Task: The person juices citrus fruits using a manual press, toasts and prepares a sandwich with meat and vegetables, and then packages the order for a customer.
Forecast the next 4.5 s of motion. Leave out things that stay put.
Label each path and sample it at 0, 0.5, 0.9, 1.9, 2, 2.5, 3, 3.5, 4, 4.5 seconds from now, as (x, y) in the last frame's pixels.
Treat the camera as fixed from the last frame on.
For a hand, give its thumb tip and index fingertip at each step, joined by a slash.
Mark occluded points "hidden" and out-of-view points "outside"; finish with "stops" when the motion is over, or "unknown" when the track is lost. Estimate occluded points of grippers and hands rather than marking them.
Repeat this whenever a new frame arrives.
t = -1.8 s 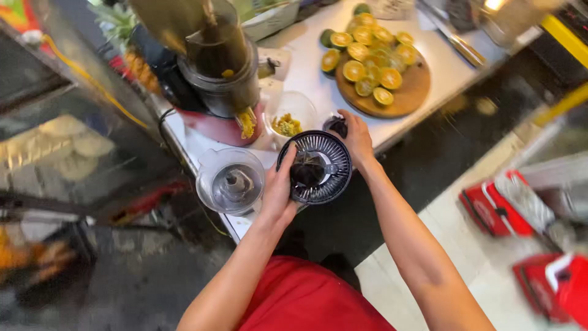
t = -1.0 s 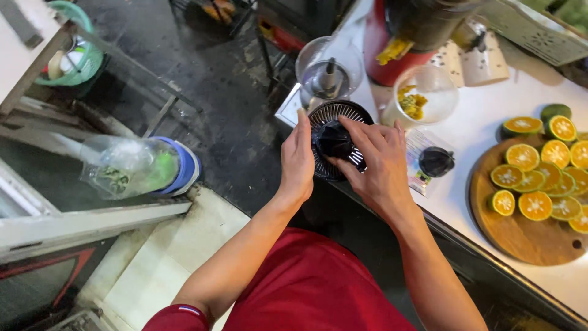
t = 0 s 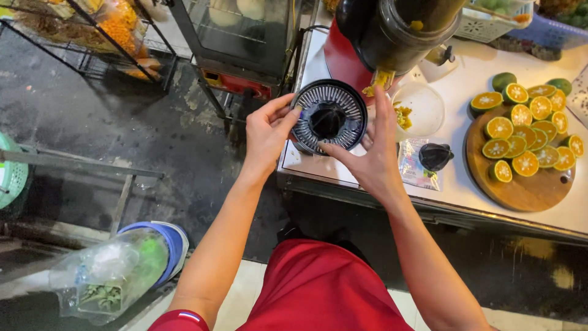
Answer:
black juicer strainer with reamer: (328, 117) (322, 96) (325, 124) (328, 109) (326, 111) (328, 108) (327, 112) (321, 114) stops
left hand: (297, 110)/(295, 95) (298, 110)/(287, 82) (302, 97)/(297, 83) (338, 119)/(330, 92) (338, 114)/(326, 86) (338, 117)/(329, 84) (333, 124)/(327, 83) (293, 104)/(290, 95) (295, 125)/(290, 106) (502, 163)/(518, 138)
right hand: (326, 147)/(377, 88) (346, 133)/(351, 115) (364, 121)/(356, 101) (355, 119)/(358, 103) (354, 112)/(356, 100) (352, 119)/(359, 101) (352, 121)/(358, 106) (350, 105)/(350, 92) (505, 162)/(504, 162) (519, 182)/(537, 181)

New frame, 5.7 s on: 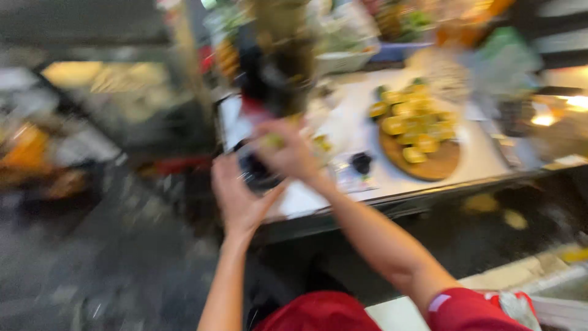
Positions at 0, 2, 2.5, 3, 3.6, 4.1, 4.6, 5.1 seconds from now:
green citrus half: (269, 143) hidden hidden hidden (260, 151) (257, 154) (253, 153) (268, 129)
power plug with black cord: hidden (236, 230) (228, 228) (235, 227) (231, 224) (227, 220) stops
left hand: (285, 183)/(241, 154) (232, 239)/(238, 240) (225, 227)/(228, 229) (231, 226)/(233, 225) (192, 223)/(188, 215) (232, 172)/(221, 153) (235, 172)/(224, 151) (239, 175)/(243, 164)

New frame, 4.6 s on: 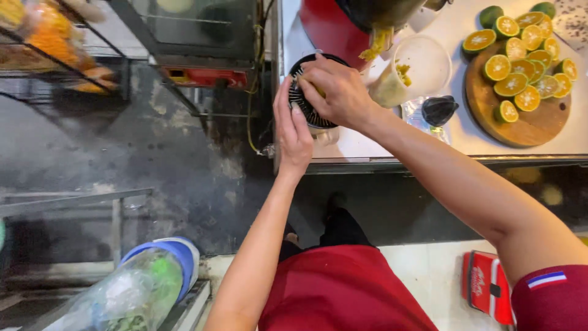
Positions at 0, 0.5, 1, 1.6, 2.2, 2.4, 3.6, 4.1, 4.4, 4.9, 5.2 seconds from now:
green citrus half: (318, 88) (347, 63) (376, 124) (269, 191) stops
green citrus half: (507, 111) (507, 111) (507, 111) (508, 120) (388, 77) (329, 86) (339, 82) (335, 88) (336, 88) (336, 81) (396, 58)
left hand: (297, 109)/(288, 82) (299, 113)/(305, 101) (409, 122)/(408, 99) (523, 131)/(521, 99) (358, 139)/(327, 126) (349, 132)/(291, 114) (345, 134)/(288, 111) (345, 134)/(290, 110) (345, 134)/(293, 107) (346, 137)/(291, 107) (350, 134)/(293, 105)
right hand: (303, 87)/(305, 82) (352, 38)/(329, 54) (392, 112)/(383, 107) (536, 145)/(523, 138) (386, 66)/(374, 73) (317, 89)/(320, 77) (305, 73)/(306, 84) (303, 77)/(304, 84) (303, 76)/(303, 81) (322, 59)/(318, 67) (423, 28)/(405, 35)

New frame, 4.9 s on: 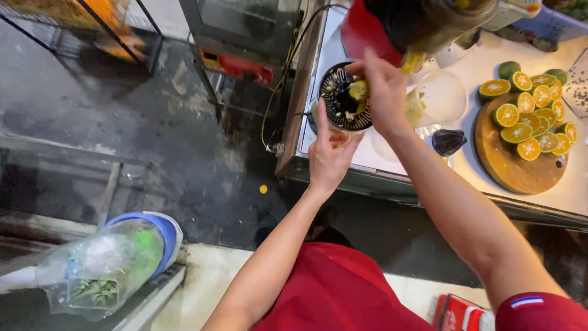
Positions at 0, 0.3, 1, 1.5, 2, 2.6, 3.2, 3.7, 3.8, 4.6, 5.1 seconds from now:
green citrus half: (360, 90) (420, 81) (429, 95) stops
green citrus half: (506, 115) (506, 115) (506, 115) (514, 124) (383, 81) (360, 91) (361, 93) (364, 90) (366, 90) (363, 92) (353, 90)
left hand: (362, 138)/(318, 100) (366, 136)/(320, 98) (454, 126)/(420, 108) (513, 139)/(535, 105) (369, 137)/(341, 114) (363, 133)/(311, 104) (362, 135)/(312, 104) (362, 135)/(314, 104) (362, 135)/(315, 104) (361, 134)/(313, 104) (360, 134)/(310, 101)
right hand: (356, 63)/(350, 70) (451, 55)/(434, 57) (548, 141)/(545, 133) (555, 149)/(549, 139) (382, 72)/(383, 64) (333, 80)/(339, 84) (336, 76)/(340, 87) (338, 76)/(338, 86) (339, 74)/(340, 87) (334, 74)/(335, 87) (334, 76)/(337, 78)

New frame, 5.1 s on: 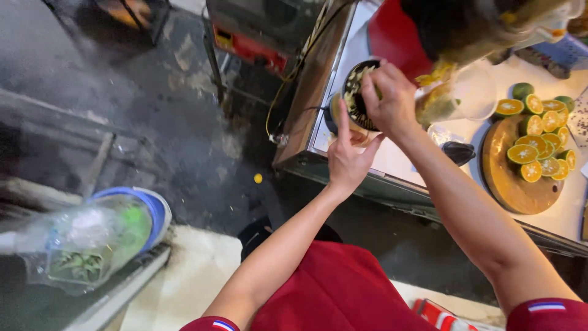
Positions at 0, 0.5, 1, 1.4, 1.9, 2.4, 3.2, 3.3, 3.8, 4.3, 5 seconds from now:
green citrus half: (379, 93) (450, 86) (453, 102) stops
green citrus half: (522, 154) (522, 154) (522, 154) (538, 149) (502, 139) (452, 124) (385, 93) (387, 92) (381, 91) stops
left hand: (384, 139)/(338, 99) (390, 141)/(343, 100) (509, 172)/(515, 153) (534, 168)/(534, 133) (520, 180)/(529, 146) (432, 154)/(431, 123) (386, 137)/(338, 100) stops
right hand: (367, 76)/(369, 79) (489, 68)/(473, 68) (587, 146)/(587, 132) (552, 178)/(547, 168) (540, 201)/(529, 193) (473, 104)/(453, 102) (364, 76)/(370, 82) (364, 76)/(370, 82) (362, 74)/(362, 85) stops

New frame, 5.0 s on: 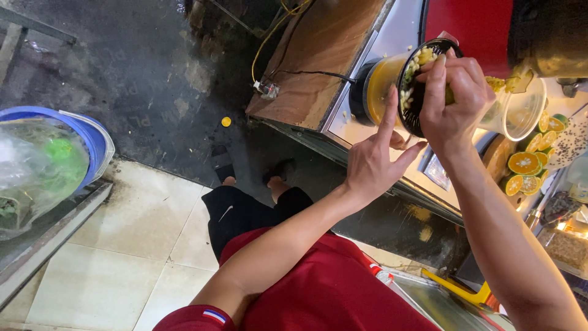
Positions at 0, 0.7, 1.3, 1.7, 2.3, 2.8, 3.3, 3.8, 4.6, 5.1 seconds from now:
green citrus half: (448, 94) (463, 100) (580, 139) hidden hidden hidden hidden hidden hidden hidden
green citrus half: (524, 163) (524, 163) (524, 163) (523, 167) (521, 174) (460, 99) (443, 96) (450, 91) (449, 93) (445, 93)
left hand: (423, 150)/(387, 91) (428, 148)/(386, 83) (436, 155)/(410, 103) (517, 163)/(516, 135) (542, 198)/(570, 149) (429, 156)/(394, 104) (420, 146)/(388, 89) (418, 148)/(385, 94) stops
right hand: (441, 63)/(425, 77) (447, 67)/(442, 71) outside (587, 189)/(587, 171) (571, 184)/(557, 167) (451, 105)/(475, 92) (427, 74)/(434, 77) (438, 62)/(432, 79) (441, 63)/(423, 80) (438, 63)/(421, 78)

